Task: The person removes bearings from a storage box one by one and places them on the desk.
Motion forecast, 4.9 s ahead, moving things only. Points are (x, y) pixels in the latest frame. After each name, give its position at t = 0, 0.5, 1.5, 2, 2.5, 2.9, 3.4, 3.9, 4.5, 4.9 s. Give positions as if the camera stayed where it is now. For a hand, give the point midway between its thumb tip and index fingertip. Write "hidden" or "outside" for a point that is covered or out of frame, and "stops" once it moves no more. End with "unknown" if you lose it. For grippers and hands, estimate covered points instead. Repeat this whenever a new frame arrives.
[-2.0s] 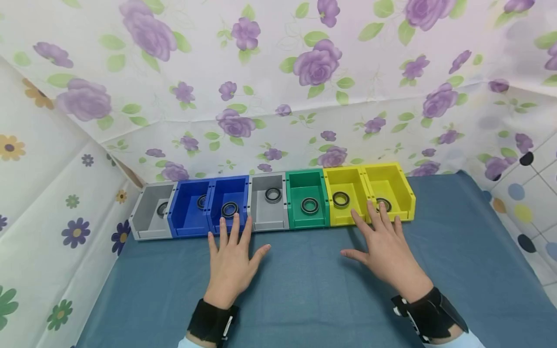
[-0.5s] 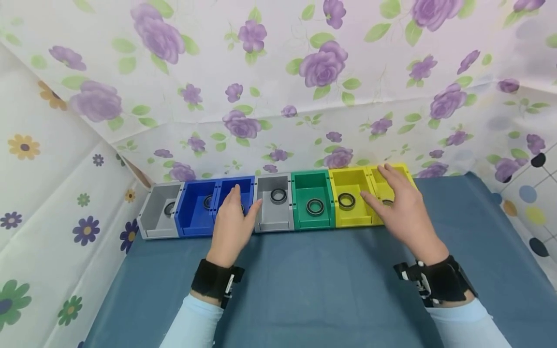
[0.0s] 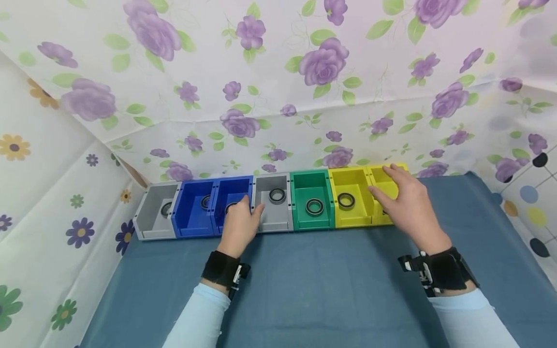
black and silver ring bearing: (390, 206) (390, 206) (387, 202) (387, 200) (390, 201) (392, 199) (396, 189) (372, 211) (389, 235) (379, 241)
right hand: (372, 178) (381, 171) (376, 196) (378, 204) (382, 208) (381, 201) (382, 189) (362, 210) (374, 236) (366, 242)

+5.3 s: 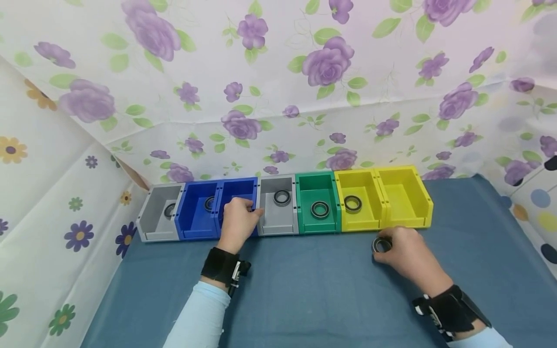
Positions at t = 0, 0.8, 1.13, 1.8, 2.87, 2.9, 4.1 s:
right hand: (369, 246) (350, 202) (343, 199) (341, 201) (342, 208) (342, 208) (345, 199)

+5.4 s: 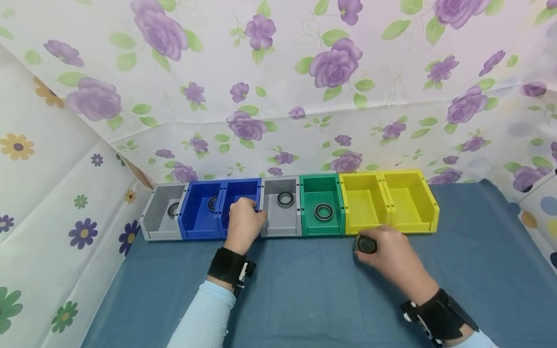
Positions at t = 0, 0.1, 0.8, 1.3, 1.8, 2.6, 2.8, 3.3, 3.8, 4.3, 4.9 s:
black and silver ring bearing: (324, 212) (324, 212) (324, 212) (324, 212) (324, 212) (324, 212) (324, 212) hidden hidden hidden (312, 214)
right hand: (353, 242) (352, 244) (347, 249) (347, 249) (339, 236) (309, 213) (305, 212) (306, 211) (307, 210) (309, 218) (309, 216)

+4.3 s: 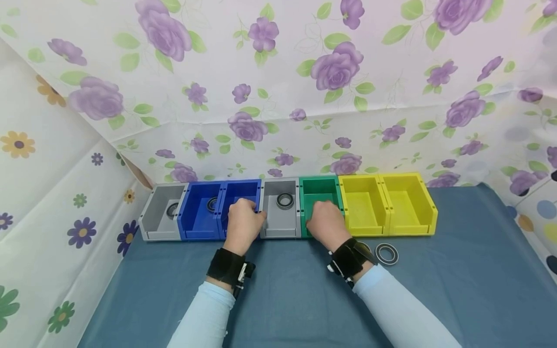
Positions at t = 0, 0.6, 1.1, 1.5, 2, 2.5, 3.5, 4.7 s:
black and silver ring bearing: hidden (312, 215) (314, 210) (317, 204) (328, 211) (334, 227) (330, 253) (330, 253)
right hand: (309, 219) (309, 217) (305, 211) (307, 203) (316, 208) (322, 225) (321, 251) (323, 217)

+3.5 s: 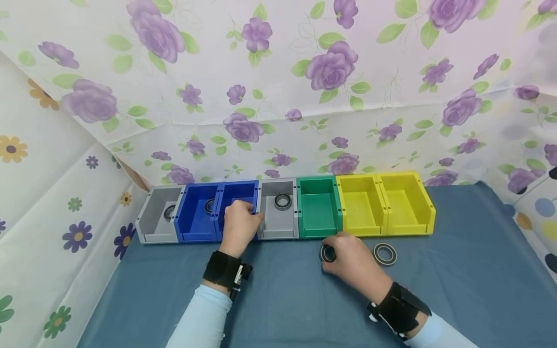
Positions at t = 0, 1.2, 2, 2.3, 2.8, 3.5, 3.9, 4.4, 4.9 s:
left hand: (257, 216) (259, 212) (258, 214) (258, 210) (260, 208) (285, 202) (286, 204) (287, 205) (284, 208)
right hand: (318, 252) (320, 218) (332, 208) stops

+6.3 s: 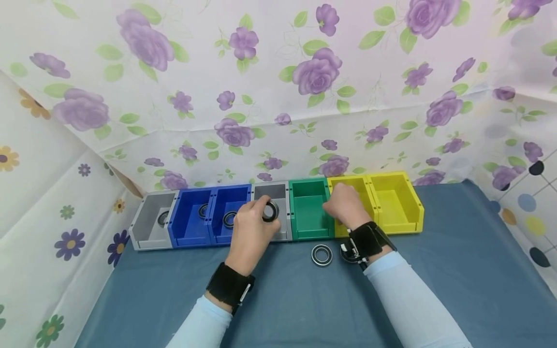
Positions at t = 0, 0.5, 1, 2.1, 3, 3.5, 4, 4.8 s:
black and silver ring bearing: (270, 212) (278, 228) (286, 249) (295, 255) stops
left hand: (271, 208) (281, 225) (289, 246) (295, 253) (271, 217) (234, 194) (236, 202) (240, 209)

